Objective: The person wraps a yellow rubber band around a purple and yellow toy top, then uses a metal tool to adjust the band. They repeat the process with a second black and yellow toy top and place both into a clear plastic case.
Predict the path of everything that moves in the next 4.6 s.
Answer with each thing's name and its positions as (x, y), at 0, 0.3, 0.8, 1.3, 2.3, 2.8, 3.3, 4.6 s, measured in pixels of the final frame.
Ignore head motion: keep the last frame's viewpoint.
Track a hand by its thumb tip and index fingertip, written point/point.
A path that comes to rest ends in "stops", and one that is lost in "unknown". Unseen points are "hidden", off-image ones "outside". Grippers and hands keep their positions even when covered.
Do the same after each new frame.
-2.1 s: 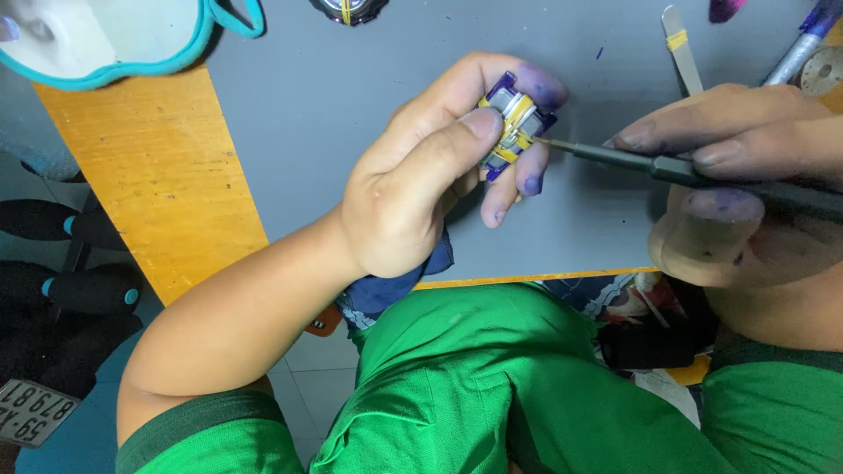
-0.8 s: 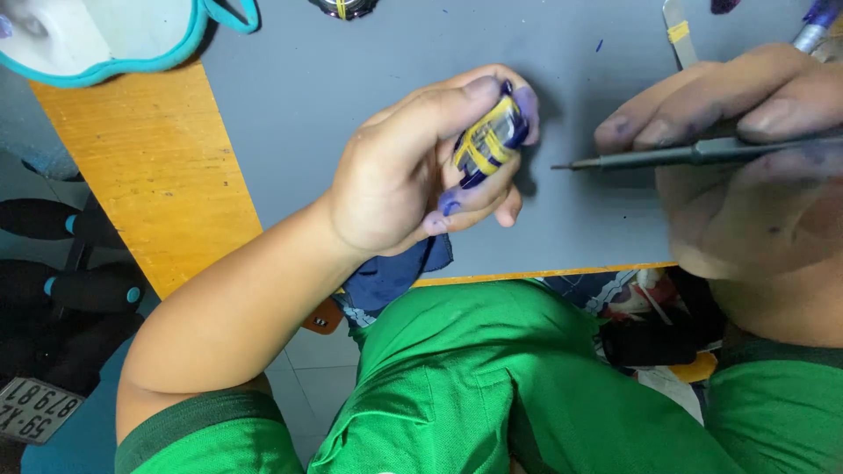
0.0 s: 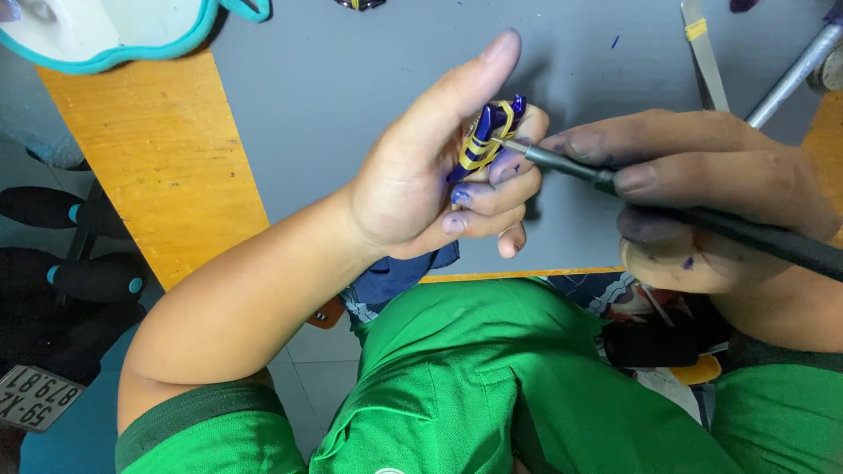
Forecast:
rectangular purple watch case with yellow bands: (486, 138) (484, 158) (488, 191) (489, 208) (530, 127) (490, 157) (493, 139) (547, 131)
dark metal precision screwdriver: (672, 203) (670, 195) (685, 131) (686, 134) (689, 187) (700, 232) (706, 185) (619, 61)
left hand: (499, 45)/(494, 173) (525, 86)/(501, 172) (543, 121)/(502, 203) (559, 143)/(487, 216) (562, 133)/(522, 191) (519, 81)/(511, 169) (491, 50)/(532, 154) (560, 145)/(581, 58)
right hand: (642, 222)/(635, 182) (644, 205)/(649, 180) (705, 133)/(665, 111) (707, 131)/(668, 111) (683, 192)/(658, 169) (724, 277)/(700, 234) (696, 175)/(696, 171) (595, 150)/(626, 71)

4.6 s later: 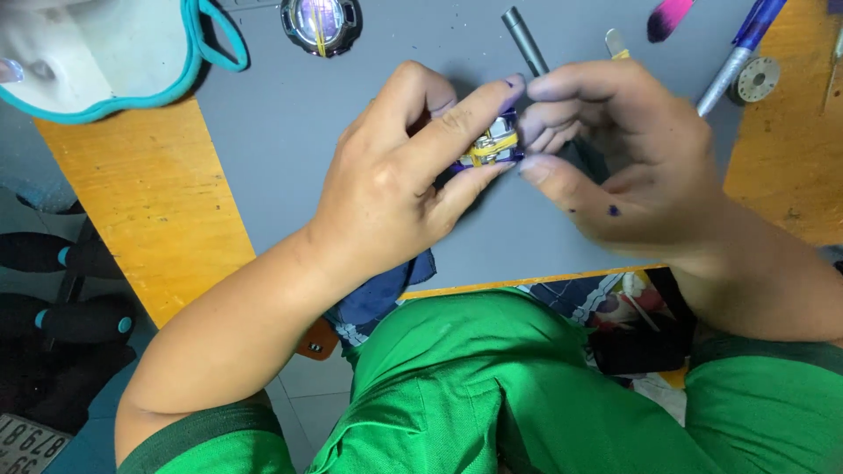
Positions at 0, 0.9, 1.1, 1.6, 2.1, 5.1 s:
rectangular purple watch case with yellow bands: (490, 144) (489, 158) (486, 161) (477, 170) (481, 169) hidden
round black and silver watch case: (320, 21) (320, 21) (320, 21) (320, 21) (320, 21) (403, 77)
yellow rubber band: (319, 26) (319, 26) (319, 26) (319, 26) (319, 26) (391, 79)
left hand: (504, 156)/(508, 81) (499, 164)/(512, 107) (495, 169)/(510, 109) (485, 196)/(505, 134) (488, 188)/(509, 124) (443, 104)/(365, 43)
right hand: (534, 158)/(550, 90) (524, 147)/(516, 152) (525, 145)/(514, 151) (511, 166)/(509, 154) (515, 150)/(515, 157) unknown

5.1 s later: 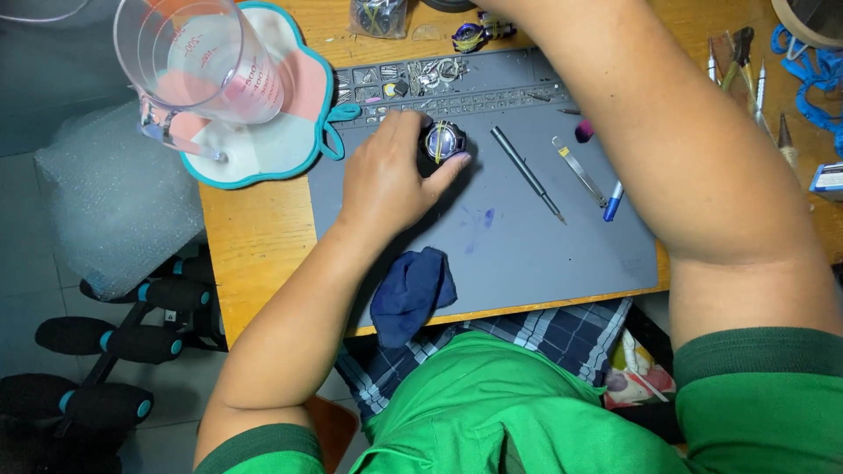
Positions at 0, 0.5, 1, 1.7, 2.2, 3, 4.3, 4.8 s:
round black and silver watch case: (444, 142) (431, 149) (472, 152) (489, 156) (499, 169) (497, 159) (503, 174) (492, 183)
yellow rubber band: (439, 142) (460, 144) (482, 146) (492, 155) (509, 165) (497, 162) (503, 177) (496, 181)
left hand: (464, 160)/(423, 130) (410, 129)/(457, 111) (478, 157)/(484, 133) (485, 161)/(492, 135) (495, 174)/(506, 144) (501, 186)/(487, 134) (514, 205)/(501, 148) (514, 195)/(495, 174)

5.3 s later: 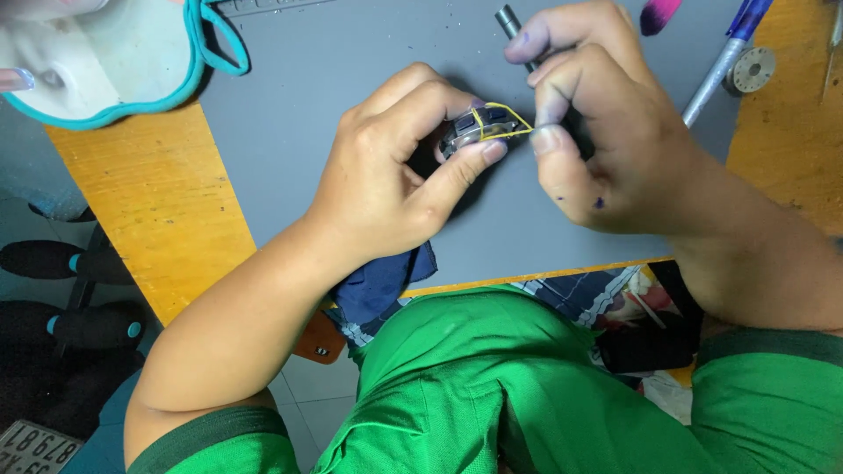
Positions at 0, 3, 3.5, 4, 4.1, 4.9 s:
round black and silver watch case: (479, 129) (460, 143) (474, 155) stops
round purple watch case with yellow bands: hidden hidden hidden (630, 20) (617, 35) (675, 54)
left hand: (501, 144)/(480, 125) (451, 138)/(448, 83) outside unknown

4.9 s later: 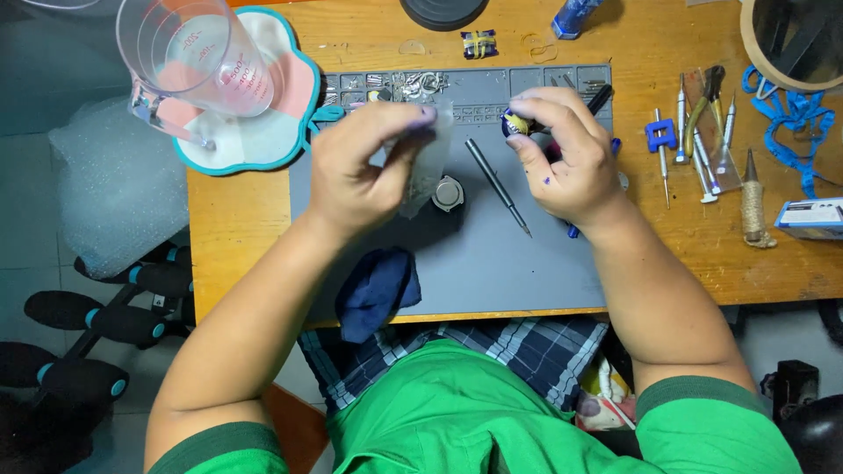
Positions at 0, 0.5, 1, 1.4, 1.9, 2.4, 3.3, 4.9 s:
rectangular purple watch case with yellow bands: (478, 45) (478, 45) hidden hidden hidden hidden hidden (487, 129)
round purple watch case with yellow bands: (516, 124) (509, 114) (521, 106) (409, 215) (422, 198) (412, 183) (394, 160) (400, 179)
small clear plastic zip bag: (424, 161) (415, 178) (417, 194) (399, 211) (409, 209) (415, 187) (395, 154) (410, 171)
left hand: (422, 131)/(428, 121) (428, 195)/(414, 165) (467, 236)/(407, 180) (431, 223)/(391, 201) (397, 214)/(394, 205) (382, 192)/(410, 191) (293, 146)/(304, 118) (430, 195)/(406, 137)
right hand: (516, 130)/(517, 104) (509, 123)/(512, 93) (518, 112)/(519, 95) (414, 241)/(415, 204) (431, 223)/(422, 203) (453, 221)/(434, 186) (433, 149)/(440, 153) (451, 170)/(452, 135)

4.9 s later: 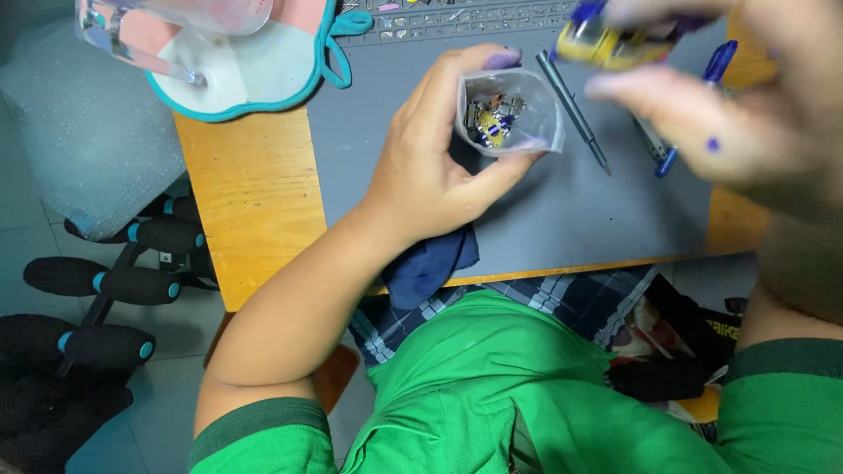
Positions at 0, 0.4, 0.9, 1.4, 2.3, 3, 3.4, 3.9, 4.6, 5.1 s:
rectangular purple watch case with yellow bands: (616, 39) (507, 127) (500, 146) (498, 157) (532, 140) (502, 138) (489, 133) (483, 127) (467, 121) (471, 135)
small clear plastic zip bag: (507, 113) (502, 134) (505, 137) (506, 145) (528, 141) (513, 131) (503, 121) (503, 117) (490, 108) (493, 118)
left hand: (533, 147)/(506, 60) (519, 149)/(522, 70) (522, 155)/(526, 78) (533, 167)/(525, 82) (501, 136)/(523, 93) (489, 110)/(502, 106) (481, 97)/(487, 97) (471, 92)/(480, 87) (457, 80)/(470, 74) (467, 91)/(476, 91)
right hand: (579, 111)/(585, 54) (514, 127)/(519, 114) (524, 99)/(557, 118) (536, 117)/(554, 110) (561, 126)/(605, 126) (551, 85)/(579, 115) (549, 96)/(570, 111) (547, 165)/(498, 100) (518, 151)/(499, 101) (500, 158)/(504, 128)

